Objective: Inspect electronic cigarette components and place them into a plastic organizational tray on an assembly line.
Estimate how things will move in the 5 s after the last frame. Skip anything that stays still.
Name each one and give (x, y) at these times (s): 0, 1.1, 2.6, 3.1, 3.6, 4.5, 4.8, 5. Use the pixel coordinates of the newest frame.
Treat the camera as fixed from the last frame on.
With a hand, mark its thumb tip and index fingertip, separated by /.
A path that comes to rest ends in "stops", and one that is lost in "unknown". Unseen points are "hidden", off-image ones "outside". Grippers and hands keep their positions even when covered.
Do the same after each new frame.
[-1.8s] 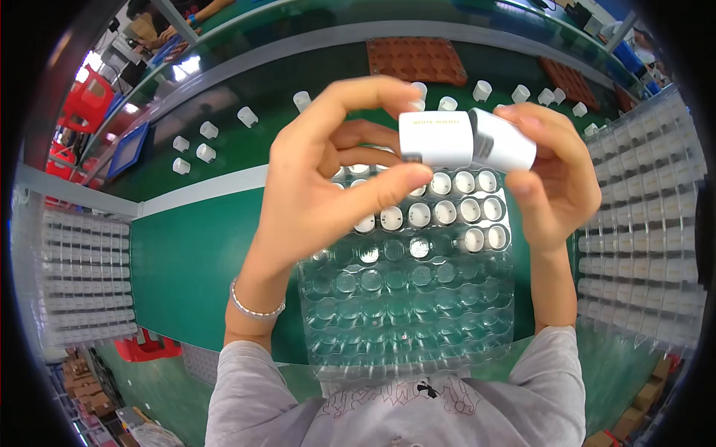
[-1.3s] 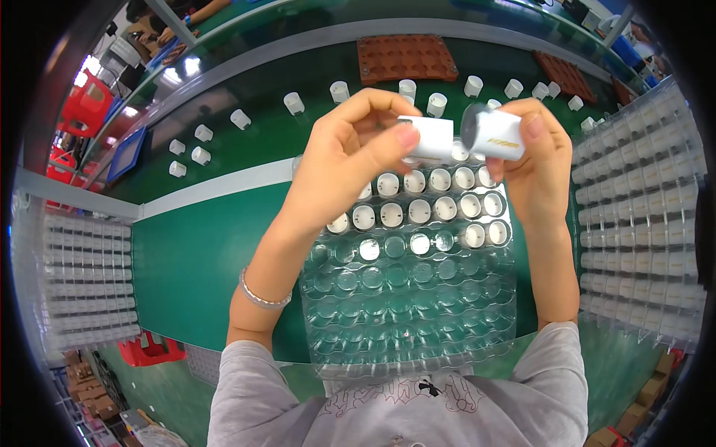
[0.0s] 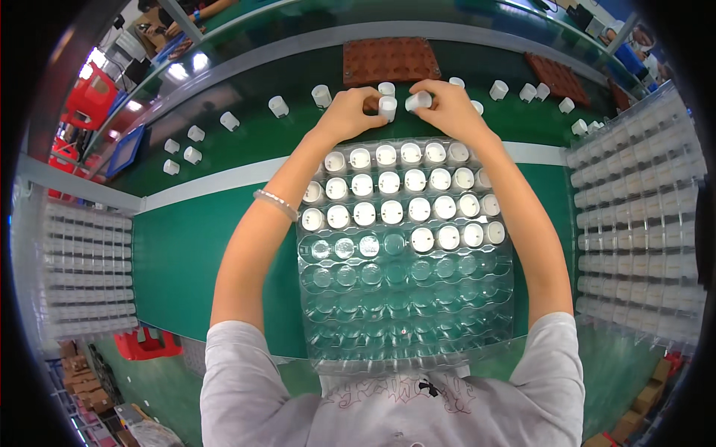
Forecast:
white e-cigarette shell: (387, 107) (412, 198) (518, 146) (509, 171) (499, 167) (435, 221) (442, 229) (440, 226)
white e-cigarette shell: (418, 102) (456, 125) (566, 141) (563, 178) (540, 168) (452, 227) (461, 228) (465, 226)
left hand: (382, 123)/(379, 99) (426, 232)/(420, 178) (496, 164)/(516, 121) (488, 195)/(503, 141) (487, 168)/(470, 155) (432, 234)/(445, 210) (434, 242)/(443, 212) (423, 242)/(419, 209)
right hand: (417, 111)/(413, 89) (458, 146)/(459, 110) (560, 157)/(565, 106) (544, 203)/(569, 154) (549, 148)/(529, 151) (466, 238)/(454, 217) (471, 225)/(464, 194) (519, 142)/(517, 132)

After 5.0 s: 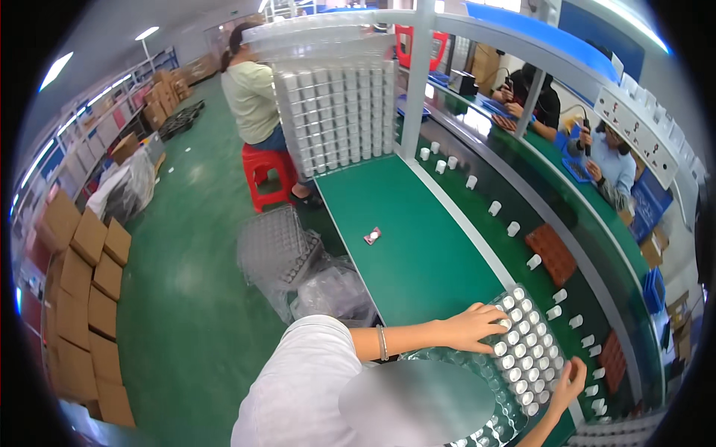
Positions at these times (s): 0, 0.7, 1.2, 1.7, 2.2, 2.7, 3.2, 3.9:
left hand: (486, 350)/(503, 334) (487, 340)/(498, 327) (310, 124)/(312, 41) (215, 59)/outside unknown

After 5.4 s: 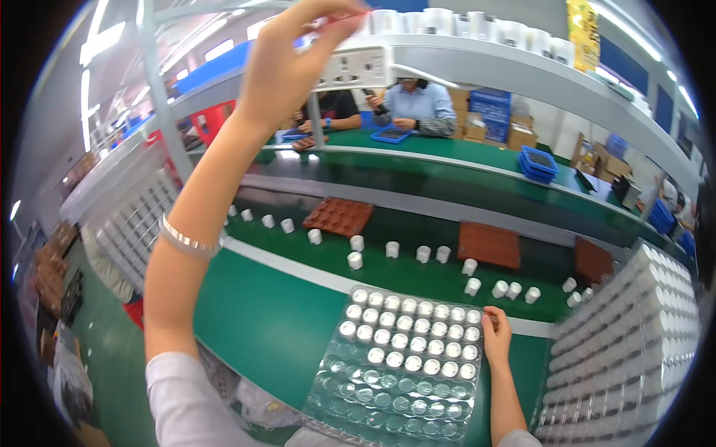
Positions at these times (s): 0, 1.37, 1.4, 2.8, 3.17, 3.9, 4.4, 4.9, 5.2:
white e-cigarette shell: (393, 249) (393, 249) (393, 249) (411, 254) (400, 281) (428, 297) (424, 298) (426, 294) (413, 294)
white e-cigarette shell: (423, 254) (423, 254) (423, 254) (468, 246) (462, 291) (469, 301) (464, 305) (475, 282) (448, 289)
left hand: (353, 26)/(355, 14) (360, 279)/(353, 260) (359, 278)/(352, 259) (420, 265)/(417, 237) (413, 301)/(401, 259) (420, 303)/(422, 283) (411, 288)/(413, 291) (419, 308)/(423, 279) (416, 315)/(410, 246)
right hand: (484, 317)/(485, 310) (241, 369)/(231, 349) (243, 373)/(231, 352) (466, 256)/(465, 236) (451, 312)/(464, 275) (478, 289)/(468, 287) (480, 288)/(465, 297) (486, 296)/(476, 266) (448, 308)/(463, 281)

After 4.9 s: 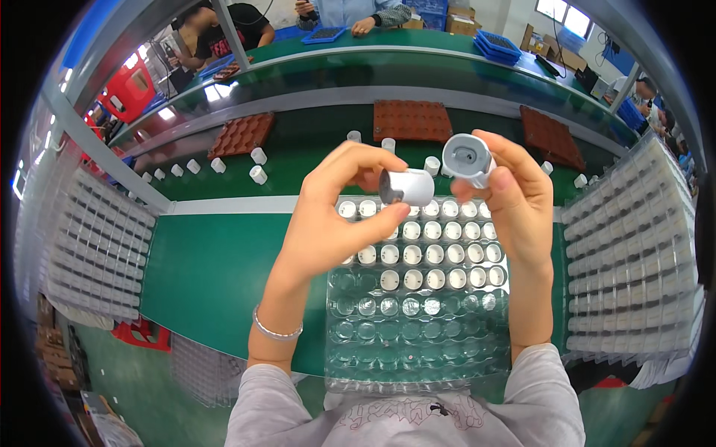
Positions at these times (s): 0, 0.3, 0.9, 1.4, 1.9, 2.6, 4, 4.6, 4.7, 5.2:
white e-cigarette shell: (407, 187) (393, 189) (350, 281) stops
white e-cigarette shell: (468, 159) (434, 175) (372, 281) stops
white e-cigarette shell: (388, 145) (388, 145) (388, 145) (388, 145) (389, 153) (418, 188) (393, 210) (355, 305) stops
white e-cigarette shell: (420, 167) (420, 167) (420, 167) (425, 158) (429, 150) (465, 187) (445, 191) (378, 305) stops
white e-cigarette shell: (432, 165) (432, 165) (432, 165) (432, 165) (432, 165) (432, 165) (432, 165) (432, 165) (432, 165) (385, 166)
left hand: (401, 207)/(395, 168) (401, 217)/(370, 125) (331, 264)/(319, 213) (360, 157)/(358, 132) (391, 173)/(393, 134) (405, 202)/(399, 171) (394, 247)/(388, 174) (344, 248)/(346, 216) (353, 193)/(344, 163) (380, 180)/(376, 146)
right hand: (489, 175)/(463, 138) (441, 199)/(451, 161) (378, 268)/(359, 226) (371, 171)/(368, 158) (435, 170)/(436, 135) (472, 201)/(467, 169) (439, 232)/(452, 180) (375, 249)/(366, 221) (378, 186)/(377, 160) (419, 176)/(417, 144)

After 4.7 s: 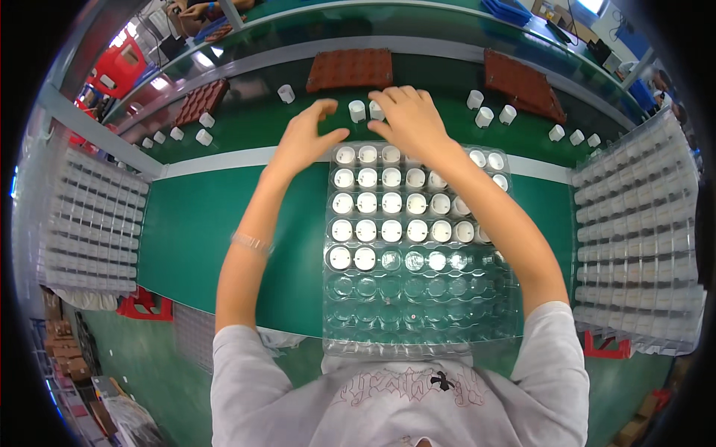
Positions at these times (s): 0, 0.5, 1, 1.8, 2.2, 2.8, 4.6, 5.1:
white e-cigarette shell: (357, 111) (370, 104) (386, 152) (382, 172) (393, 176) (400, 184) (401, 170) (412, 175)
white e-cigarette shell: (376, 110) (408, 101) (415, 154) (406, 174) (415, 170) (482, 155) hidden hidden
left hand: (344, 139)/(335, 109) (369, 122)/(364, 85) (389, 167)/(389, 139) (383, 183)/(386, 159) (391, 189)/(396, 163) (403, 196)/(405, 170) (409, 183)/(395, 143) (420, 182)/(411, 154)
right hand: (371, 132)/(370, 105) (413, 118)/(411, 83) (425, 167)/(420, 142) (419, 187)/(411, 166) (427, 180)/(417, 159) (491, 170)/(487, 148) unknown

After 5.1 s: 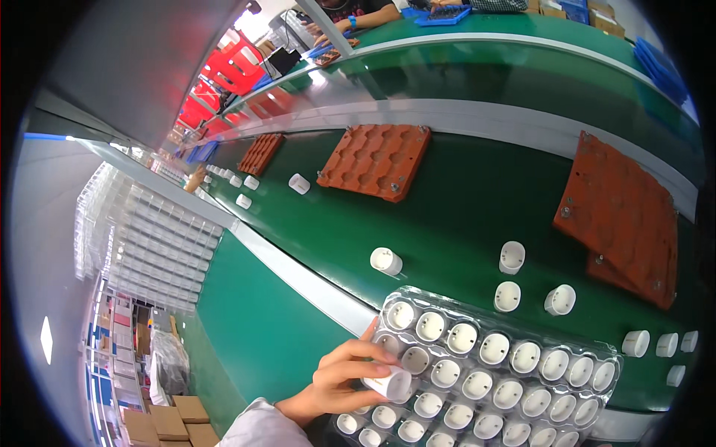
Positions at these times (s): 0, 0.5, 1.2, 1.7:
white e-cigarette shell: (387, 382) (424, 383) (443, 386) (457, 388)
white e-cigarette shell: hidden outside outside (606, 446)
left hand: (389, 396)/(386, 370) (419, 394)/(432, 379) (432, 398)/(449, 384) (446, 400)/(465, 388)
right hand: outside outside/(610, 439) outside/(613, 439) outside/(619, 434)

